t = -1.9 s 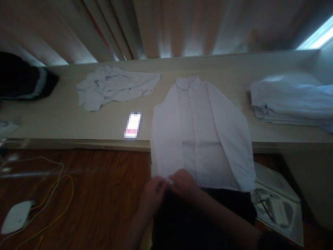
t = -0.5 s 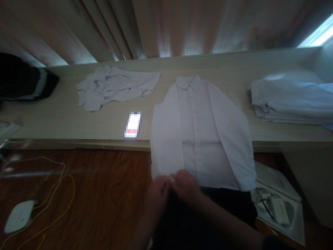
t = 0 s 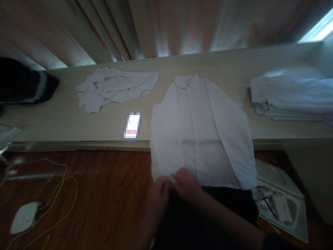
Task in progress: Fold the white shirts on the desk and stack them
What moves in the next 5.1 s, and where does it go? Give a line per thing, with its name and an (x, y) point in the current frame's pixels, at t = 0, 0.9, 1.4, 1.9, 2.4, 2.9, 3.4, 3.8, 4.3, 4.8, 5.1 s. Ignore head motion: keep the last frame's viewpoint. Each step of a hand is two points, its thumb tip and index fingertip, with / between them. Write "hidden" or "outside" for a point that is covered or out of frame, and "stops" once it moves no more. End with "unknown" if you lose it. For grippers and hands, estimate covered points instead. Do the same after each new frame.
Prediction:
right hand: (173, 180)/(170, 179) (174, 179)/(175, 181) (173, 177)/(172, 178) (172, 179)/(172, 177) (174, 175)/(174, 176) (171, 173)/(171, 177) (173, 171)/(174, 175) (172, 171)/(173, 174) (173, 177)/(169, 176) (173, 181)/(173, 181) (173, 180)/(175, 182)

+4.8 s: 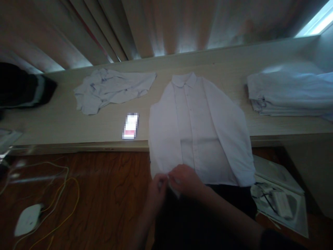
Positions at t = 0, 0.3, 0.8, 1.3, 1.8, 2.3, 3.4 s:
left hand: (166, 179)/(167, 179) (167, 179)/(170, 178) (162, 177)/(159, 175) (158, 178)/(163, 184) (167, 181)/(168, 183) (162, 181)/(164, 180) unknown
right hand: (171, 180)/(171, 180) (172, 179)/(174, 181) (172, 177)/(171, 177) (187, 166)/(185, 167) (179, 183)/(181, 184) (176, 185)/(173, 174) (204, 177)/(199, 173)

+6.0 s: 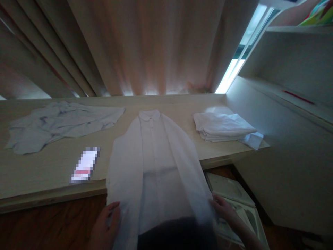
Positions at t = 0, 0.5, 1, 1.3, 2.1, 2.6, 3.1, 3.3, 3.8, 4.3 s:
white long-sleeved collared shirt: (158, 167) (157, 167) (157, 165) (156, 164) (154, 152) (156, 156) (155, 162) stops
left hand: (118, 209)/(119, 206) (129, 214)/(128, 200) (126, 218)/(123, 206) (126, 174)/(124, 160) (135, 143)/(131, 137) (136, 149)/(134, 142) (135, 161)/(132, 153) (135, 174)/(133, 163) (125, 201)/(119, 186) (94, 182)/(88, 173)
right hand: (210, 198)/(209, 201) (205, 186)/(206, 178) (189, 193)/(187, 180) (188, 168)/(189, 156) (169, 137)/(172, 131) (168, 142)/(171, 133) (167, 155)/(169, 145) (169, 165)/(170, 155) (141, 189)/(137, 178) (152, 189)/(145, 178)

